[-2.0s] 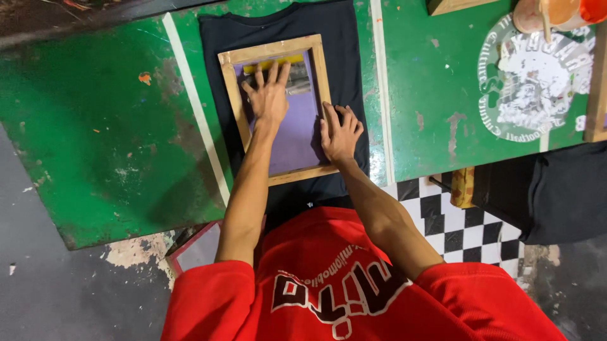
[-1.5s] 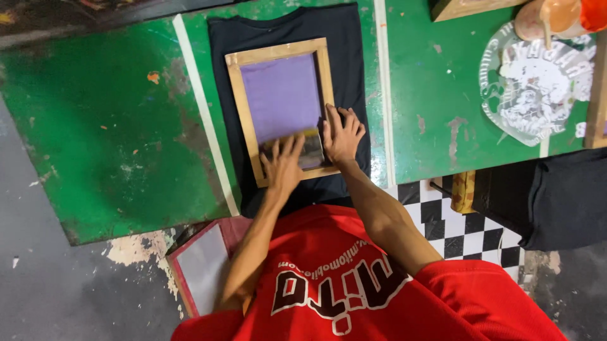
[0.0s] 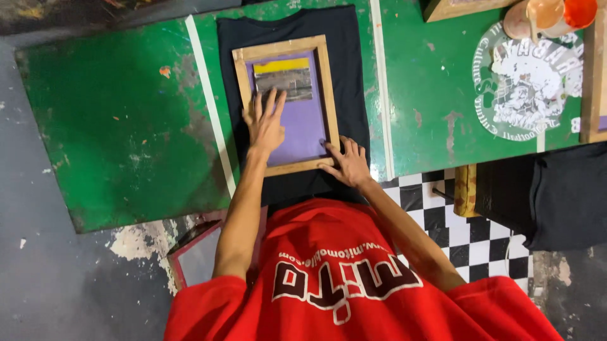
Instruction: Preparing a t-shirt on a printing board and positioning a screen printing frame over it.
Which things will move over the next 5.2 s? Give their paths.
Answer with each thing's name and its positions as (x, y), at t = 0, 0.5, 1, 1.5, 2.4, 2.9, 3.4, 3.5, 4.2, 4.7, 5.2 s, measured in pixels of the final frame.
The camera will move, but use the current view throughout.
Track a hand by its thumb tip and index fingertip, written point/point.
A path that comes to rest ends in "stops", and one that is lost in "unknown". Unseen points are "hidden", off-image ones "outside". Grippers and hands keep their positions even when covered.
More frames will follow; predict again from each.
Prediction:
squeegee with yellow blade: (284, 81) (281, 80) (281, 80) (281, 80) (285, 80) (298, 147) (288, 80) (289, 88) (288, 79) (298, 166) (289, 105)
left hand: (280, 130)/(284, 94) (280, 171)/(277, 159) (277, 163)/(272, 149) (286, 177)/(284, 164) (283, 110)/(291, 72) (296, 164)/(304, 138) (287, 101)/(295, 72) (287, 110)/(296, 81) (290, 104)/(293, 71) (299, 187)/(304, 158) (287, 123)/(297, 98)
right hand: (321, 168)/(325, 144) (328, 159)/(329, 146) (335, 152)/(333, 132) (338, 171)/(337, 152) (328, 124)/(332, 106) stops

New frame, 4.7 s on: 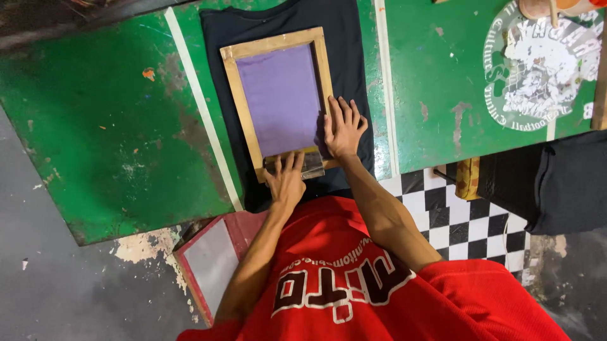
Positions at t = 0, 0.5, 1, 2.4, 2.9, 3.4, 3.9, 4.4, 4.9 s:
small wooden screen frame with purple mesh: (281, 103) (280, 100) (280, 101) (287, 101) (291, 107) (291, 108) (293, 109) (293, 108) (373, 118)
squeegee with yellow blade: (294, 165) (283, 102) (278, 81) (424, 78) stops
left hand: (297, 181)/(301, 151) (284, 114)/(293, 88) (285, 107)/(287, 64) (282, 176)/(283, 165) (279, 176)/(280, 159) (280, 178)/(280, 162) (285, 167)/(287, 166) (261, 131)/(251, 131) (335, 141)/(322, 142)
right hand: (325, 116)/(330, 98) (325, 115)/(329, 96) (326, 114)/(331, 97) (331, 169)/(334, 154) (336, 164)/(341, 146) (335, 165)/(340, 149) (327, 172)/(336, 150) (332, 122)/(343, 104) (415, 136)/(424, 124)

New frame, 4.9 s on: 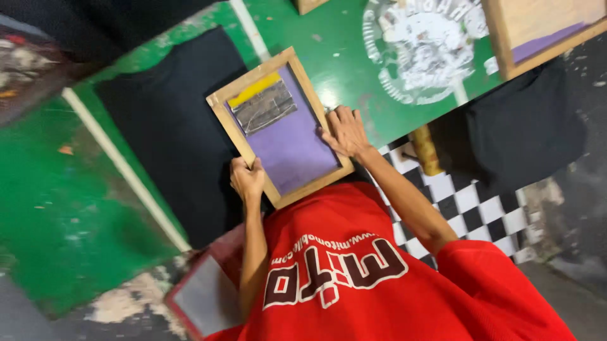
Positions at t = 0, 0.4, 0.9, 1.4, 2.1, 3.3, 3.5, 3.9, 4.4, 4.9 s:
small wooden screen frame with purple mesh: (280, 128) (338, 108) (335, 105) (321, 109) stops
black t-shirt: (180, 133) (180, 133) (180, 133) (180, 133) (185, 152) (432, 213) (495, 222) (519, 257) (480, 209) (485, 204)
stack of black t-shirts: (526, 128) (526, 128) (526, 128) (526, 128) (526, 128) (526, 128) (526, 128) (526, 128) (526, 128) (511, 210)
left hand: (256, 159)/(247, 163) (316, 133)/(306, 136) (315, 129)/(303, 129) (259, 185)/(252, 182) (168, 199)/(146, 202) (316, 173)/(315, 164) (403, 174)/(412, 165) (506, 179)/(526, 161) (459, 198)/(464, 194) (451, 200)/(444, 201)
right hand: (319, 133)/(329, 120) (379, 107)/(391, 99) (377, 106)/(387, 95) (314, 173)/(320, 165) (260, 147)/(275, 137) (491, 249)/(496, 241) (507, 280)/(520, 282) (541, 309)/(559, 330) (501, 227)/(509, 228) (499, 184)/(515, 182)

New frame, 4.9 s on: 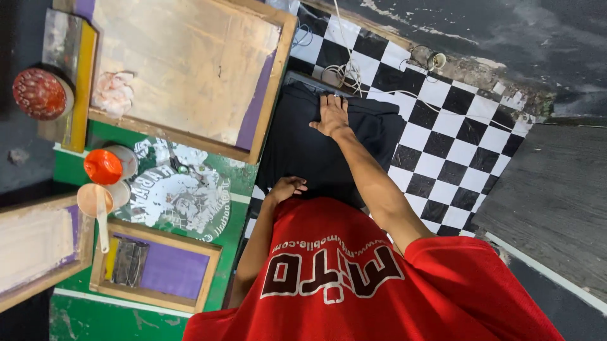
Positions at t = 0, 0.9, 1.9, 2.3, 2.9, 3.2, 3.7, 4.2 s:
black t-shirt: (327, 147) hidden hidden hidden hidden hidden outside outside
stack of black t-shirts: (329, 150) (279, 179) outside outside outside outside stops
left hand: (302, 183)/(305, 182) (273, 194)/(280, 183) outside outside outside outside outside outside
right hand: (310, 124)/(322, 97) (311, 301)/(299, 268) outside outside outside outside outside outside

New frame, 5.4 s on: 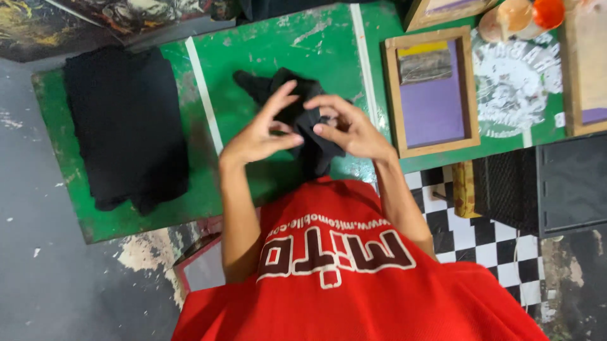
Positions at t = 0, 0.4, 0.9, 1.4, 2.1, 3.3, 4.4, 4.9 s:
black t-shirt: (303, 118) (284, 109) (310, 112) (308, 111) (304, 116) (305, 121) (311, 107) (311, 101)
left hand: (298, 140)/(289, 83) (244, 58)/(249, 45) (308, 116)/(292, 91) (288, 103)/(292, 104) (299, 116)/(293, 115) (301, 87)/(296, 77) (306, 106)/(306, 106) (309, 119)/(291, 111)
right hand: (314, 131)/(307, 104) (314, 132)/(336, 139) (316, 129)/(318, 72) (341, 100)/(339, 105) (314, 122)/(325, 130) (305, 106)/(319, 105) (320, 101)/(331, 65) (316, 47)/(341, 5)

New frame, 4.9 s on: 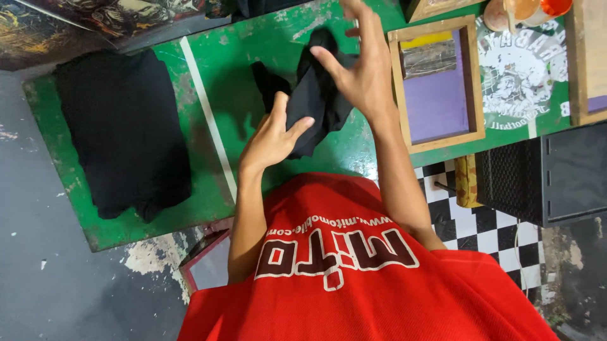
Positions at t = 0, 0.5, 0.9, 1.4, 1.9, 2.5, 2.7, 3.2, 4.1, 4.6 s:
black t-shirt: (311, 99) (296, 101) (311, 85) (306, 84) (309, 85) (318, 90) (317, 97) (322, 93) (317, 95) (318, 88)
left hand: (309, 118)/(290, 110) (276, 112)/(256, 85) (293, 115)/(273, 99) (259, 105)/(239, 88) (268, 137)/(270, 128) (289, 121)/(291, 142) (268, 129)/(276, 127) (308, 138)/(302, 106) (287, 126)/(288, 134) (293, 113)/(306, 108)
right hand: (314, 46)/(339, 2) (359, 67)/(315, 69) (307, 109)/(314, 103) (350, 106)/(368, 95) (349, 132)/(348, 125) (293, 136)/(306, 111) (311, 120)/(327, 100) (322, 128)/(317, 126) (333, 103)/(329, 87) (334, 93)/(347, 82)

